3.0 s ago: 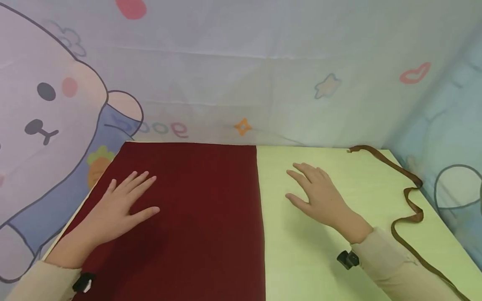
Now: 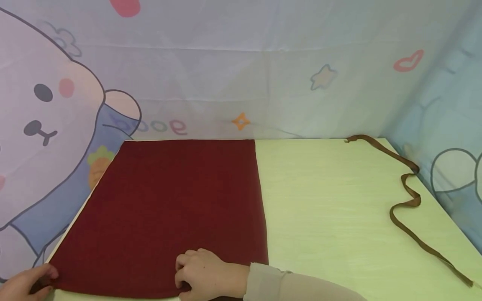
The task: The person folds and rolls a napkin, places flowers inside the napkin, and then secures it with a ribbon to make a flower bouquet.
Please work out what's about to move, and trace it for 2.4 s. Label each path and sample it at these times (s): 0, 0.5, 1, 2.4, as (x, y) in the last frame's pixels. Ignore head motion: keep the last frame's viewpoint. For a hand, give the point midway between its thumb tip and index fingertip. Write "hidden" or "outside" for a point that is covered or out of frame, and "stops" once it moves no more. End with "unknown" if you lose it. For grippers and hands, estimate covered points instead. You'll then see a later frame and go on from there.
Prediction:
dark red cloth napkin: (177, 209) (179, 206) (184, 201) (198, 192)
right hand: (183, 285) (183, 286) (179, 287) (203, 235)

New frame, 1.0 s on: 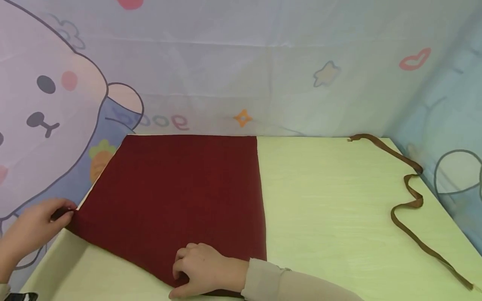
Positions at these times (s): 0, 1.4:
dark red cloth napkin: (185, 196) (199, 187)
left hand: (85, 209) (126, 140)
right hand: (178, 281) (202, 231)

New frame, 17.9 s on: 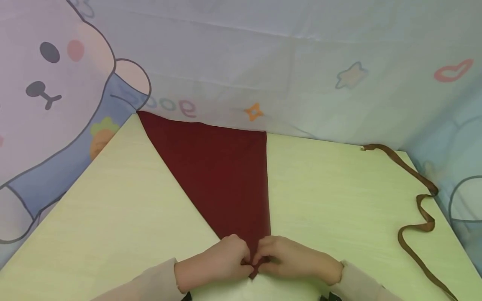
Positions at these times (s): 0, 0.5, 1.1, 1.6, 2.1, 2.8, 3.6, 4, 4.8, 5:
left hand: (246, 265) (245, 261) (242, 256) (238, 255) (234, 248) (230, 245) (227, 240) (227, 239) (220, 229) (219, 231)
right hand: (253, 261) (249, 251) (250, 254) (245, 248) (245, 244) (241, 239) (237, 231) (235, 229) (232, 224) (230, 222)

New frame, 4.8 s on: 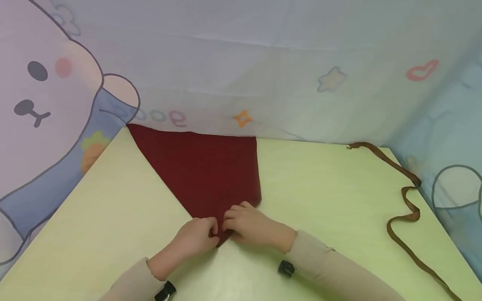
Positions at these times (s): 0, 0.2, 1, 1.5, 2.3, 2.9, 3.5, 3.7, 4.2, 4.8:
dark red cloth napkin: (208, 171) (209, 169) (208, 167) (207, 166) (204, 165) (203, 164) (202, 164) (201, 163) stops
left hand: (215, 234) (214, 236) (209, 232) (206, 227) (201, 222) (203, 218) (198, 216) (199, 217) (196, 214) (196, 209)
right hand: (227, 228) (225, 227) (223, 223) (219, 219) (213, 214) (211, 211) (211, 207) (209, 207) (208, 204) (203, 201)

